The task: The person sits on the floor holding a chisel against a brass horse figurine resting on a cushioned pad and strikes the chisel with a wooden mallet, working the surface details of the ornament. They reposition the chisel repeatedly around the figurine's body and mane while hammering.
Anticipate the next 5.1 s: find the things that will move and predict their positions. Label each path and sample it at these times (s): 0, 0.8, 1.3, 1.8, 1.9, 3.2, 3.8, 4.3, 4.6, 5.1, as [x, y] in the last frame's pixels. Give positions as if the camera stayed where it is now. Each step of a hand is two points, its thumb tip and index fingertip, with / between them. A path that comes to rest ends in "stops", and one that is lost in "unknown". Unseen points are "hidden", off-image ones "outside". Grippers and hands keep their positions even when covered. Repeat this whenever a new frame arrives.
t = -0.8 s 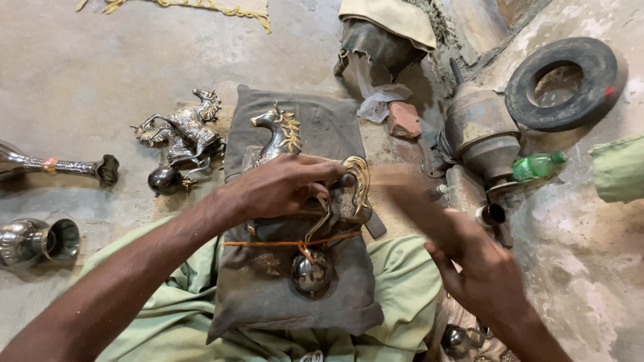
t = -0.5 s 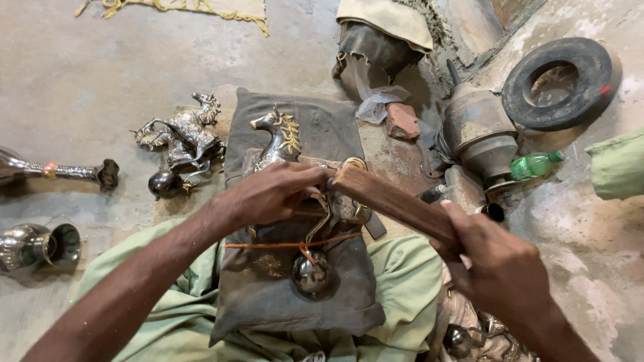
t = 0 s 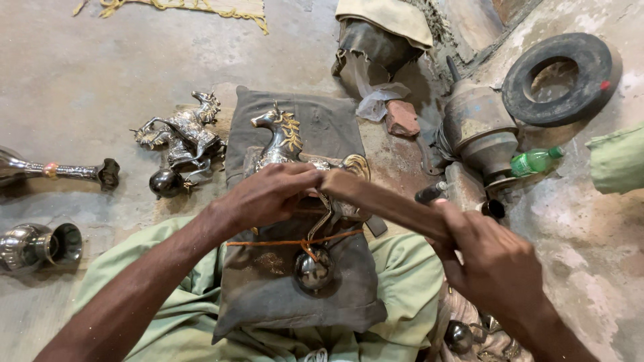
wooden mallet stick: [394, 208] [426, 189] [380, 183] [406, 171] [375, 176] [405, 162] [390, 170] [373, 179] [392, 168] [369, 180]
small dark metal chisel: [330, 179] [331, 175] [322, 177] [328, 168] [320, 173] [320, 168] [314, 171] [304, 174] [308, 172] [300, 175]
left hand: [307, 200]/[325, 181] [313, 198]/[335, 166] [311, 197]/[335, 159] [306, 190]/[329, 158] [302, 193]/[328, 158] [301, 190]/[326, 160] [291, 190]/[320, 160] [280, 191]/[314, 160] [278, 192]/[314, 160] [275, 194]/[309, 156]
right hand: [438, 237]/[442, 200] [421, 224]/[449, 182] [416, 211]/[419, 182] [410, 207]/[429, 162] [414, 212]/[412, 170] [408, 201]/[426, 152] [409, 201]/[415, 156] [417, 202]/[404, 162] [404, 199]/[414, 154] [407, 202]/[402, 165]

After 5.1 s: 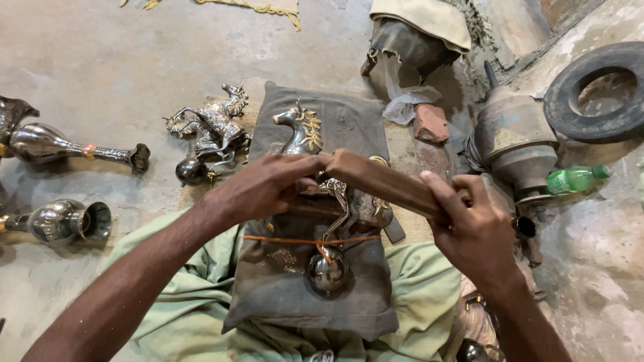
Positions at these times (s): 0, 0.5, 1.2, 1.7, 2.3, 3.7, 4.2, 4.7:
wooden mallet stick: [392, 187] [422, 179] [388, 190] [398, 193] [394, 192] [389, 190] [391, 184] [380, 188]
small dark metal chisel: [321, 177] [327, 175] [318, 176] [326, 174] [332, 171] [324, 164] [321, 166] [316, 164]
left hand: [295, 194]/[332, 159] [296, 192]/[335, 161] [299, 191]/[333, 158] [302, 191]/[331, 163] [315, 196]/[335, 164] [306, 189]/[328, 155] [311, 197]/[329, 156] [293, 178]/[325, 155]
right hand: [431, 213]/[428, 175] [419, 206]/[440, 173] [417, 217]/[422, 179] [398, 223]/[420, 186] [389, 222]/[408, 188] [381, 229]/[403, 193] [384, 225]/[406, 187] [385, 228]/[408, 185]

